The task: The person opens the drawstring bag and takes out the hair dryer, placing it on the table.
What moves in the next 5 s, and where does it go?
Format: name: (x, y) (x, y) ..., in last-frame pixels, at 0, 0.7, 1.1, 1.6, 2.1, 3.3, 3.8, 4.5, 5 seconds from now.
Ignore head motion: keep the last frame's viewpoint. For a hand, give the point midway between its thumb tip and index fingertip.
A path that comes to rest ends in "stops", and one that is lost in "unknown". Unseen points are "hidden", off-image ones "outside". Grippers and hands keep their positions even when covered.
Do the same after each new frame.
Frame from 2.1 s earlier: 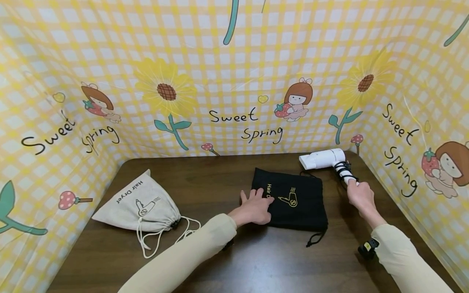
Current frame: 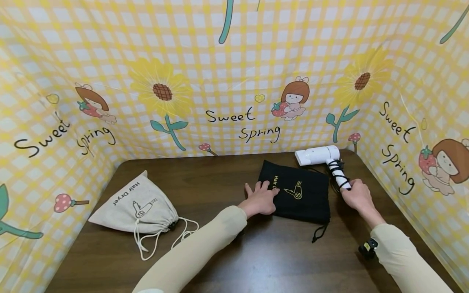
left hand: (267, 196) (267, 194) (266, 194) (265, 193) (265, 193) (247, 201) (218, 206) (184, 211) (159, 225)
right hand: (337, 186) (338, 186) (338, 187) (337, 186) (336, 182) (305, 179) (301, 182) (302, 185) (300, 188)

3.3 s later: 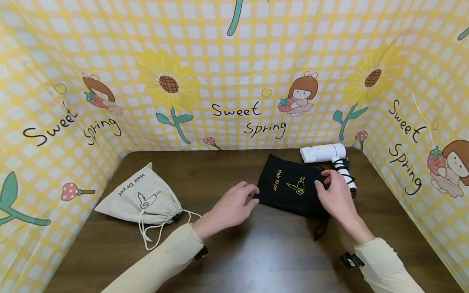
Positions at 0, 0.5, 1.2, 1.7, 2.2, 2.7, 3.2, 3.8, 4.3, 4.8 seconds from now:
left hand: (251, 196) (222, 201) (189, 204) (164, 217) (159, 214) (159, 215) (150, 213) stops
right hand: (310, 176) (306, 179) (306, 183) (304, 185) (303, 187) (303, 188) stops

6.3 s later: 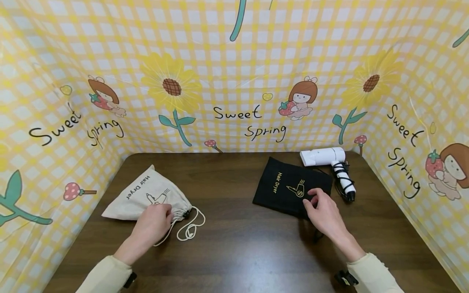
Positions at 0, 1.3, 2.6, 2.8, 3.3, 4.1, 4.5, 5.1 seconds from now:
beige drawstring bag: (149, 199) (157, 199) (165, 199) (168, 200) (174, 201) stops
left hand: (164, 216) (170, 217) (176, 222) (177, 223) (180, 228) (187, 228) (191, 226) (191, 225)
right hand: (298, 195) (293, 197) (290, 200) (288, 199) (280, 201) (246, 203) (229, 207) (206, 210)

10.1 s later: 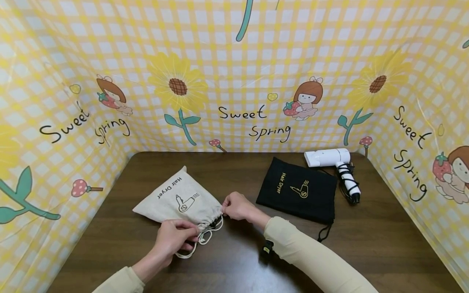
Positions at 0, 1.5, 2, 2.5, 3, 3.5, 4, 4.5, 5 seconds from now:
left hand: (192, 229) (190, 230) (189, 232) (187, 232) (186, 233) (185, 233) (184, 234) (178, 233) (186, 238)

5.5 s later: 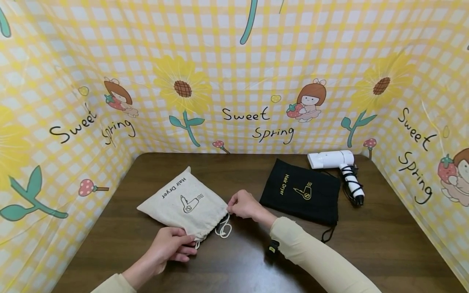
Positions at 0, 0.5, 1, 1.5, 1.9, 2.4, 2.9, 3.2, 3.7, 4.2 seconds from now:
left hand: (186, 238) (184, 238) (182, 237) (180, 239) (185, 241) (185, 233) (185, 230) stops
right hand: (220, 209) (221, 207) (221, 207) (223, 206) (221, 205) (222, 204) (220, 203) (221, 202) (223, 199) (224, 203)

